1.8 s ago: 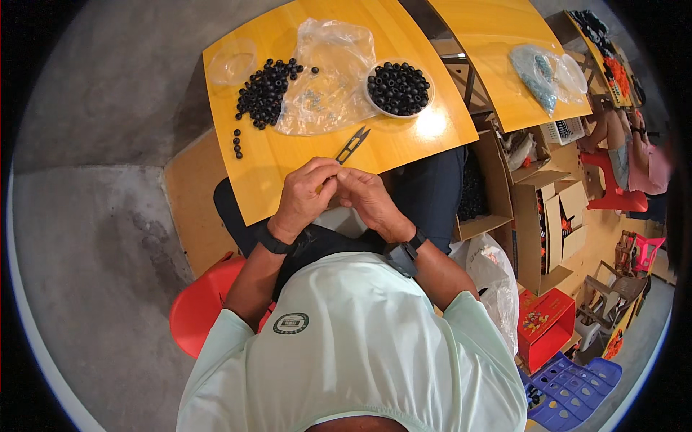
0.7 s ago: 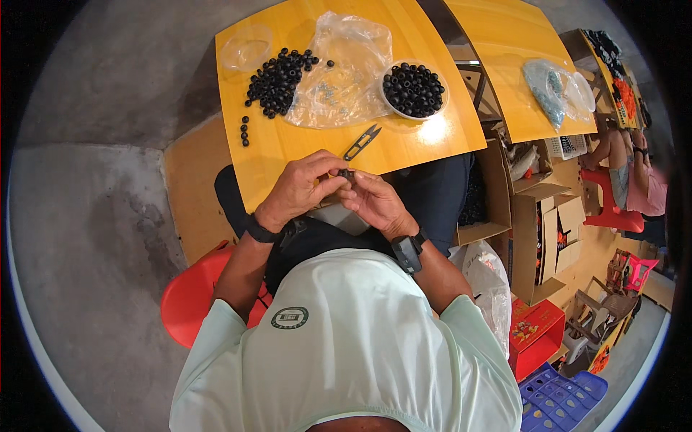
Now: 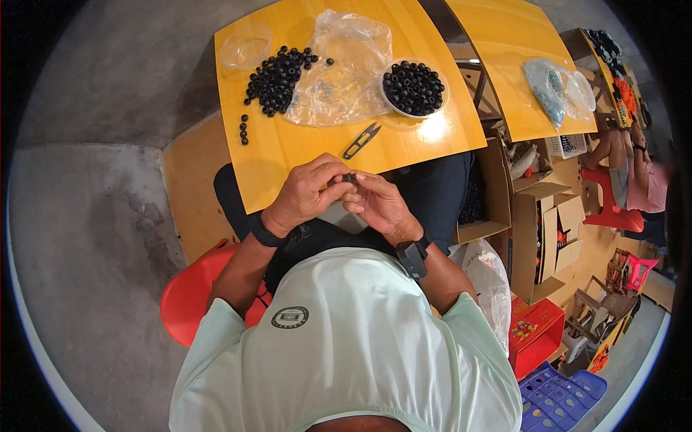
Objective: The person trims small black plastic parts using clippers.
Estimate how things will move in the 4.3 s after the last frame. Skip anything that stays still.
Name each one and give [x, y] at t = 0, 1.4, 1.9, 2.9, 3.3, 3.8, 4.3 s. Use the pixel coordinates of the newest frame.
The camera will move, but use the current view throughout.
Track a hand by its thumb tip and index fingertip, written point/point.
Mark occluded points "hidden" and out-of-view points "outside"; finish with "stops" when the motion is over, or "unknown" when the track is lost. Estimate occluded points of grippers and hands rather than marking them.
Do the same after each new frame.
small black plastic bead: [348, 178] [346, 177] [348, 176] [336, 180] [334, 178] [346, 170] [340, 179]
left hand: [347, 187]/[347, 172] [352, 187]/[352, 167] [361, 186]/[356, 164] [358, 191]/[354, 166] [355, 183]/[352, 164] [342, 180]/[347, 162] [343, 187]/[343, 175]
right hand: [362, 173]/[343, 178] [359, 172]/[338, 178] [359, 170]/[338, 174] [338, 189]/[330, 176] [335, 187]/[328, 174] [358, 167]/[339, 172] [353, 172]/[343, 186]

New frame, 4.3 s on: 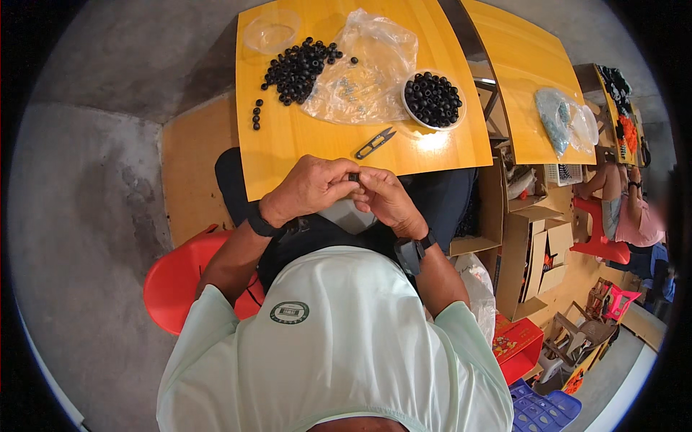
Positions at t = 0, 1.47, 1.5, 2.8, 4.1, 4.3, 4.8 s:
small black plastic bead: [353, 177] [355, 168] [354, 167] [390, 165] hidden hidden hidden
small black plastic bead: [354, 60] [354, 60] [354, 60] [354, 60] [354, 60] [353, 74] [353, 110]
left hand: [355, 186]/[357, 174] [355, 178]/[361, 166] [357, 177]/[364, 166] [327, 156]/[323, 152] [347, 63]/[341, 61] [353, 62]/[346, 60] [338, 90]/[335, 85]
right hand: [366, 172]/[354, 185] [363, 167]/[350, 181] [362, 166]/[349, 179] [400, 161]/[378, 170] [475, 214]/[472, 212] [479, 213]/[476, 212] [436, 160]/[427, 156]

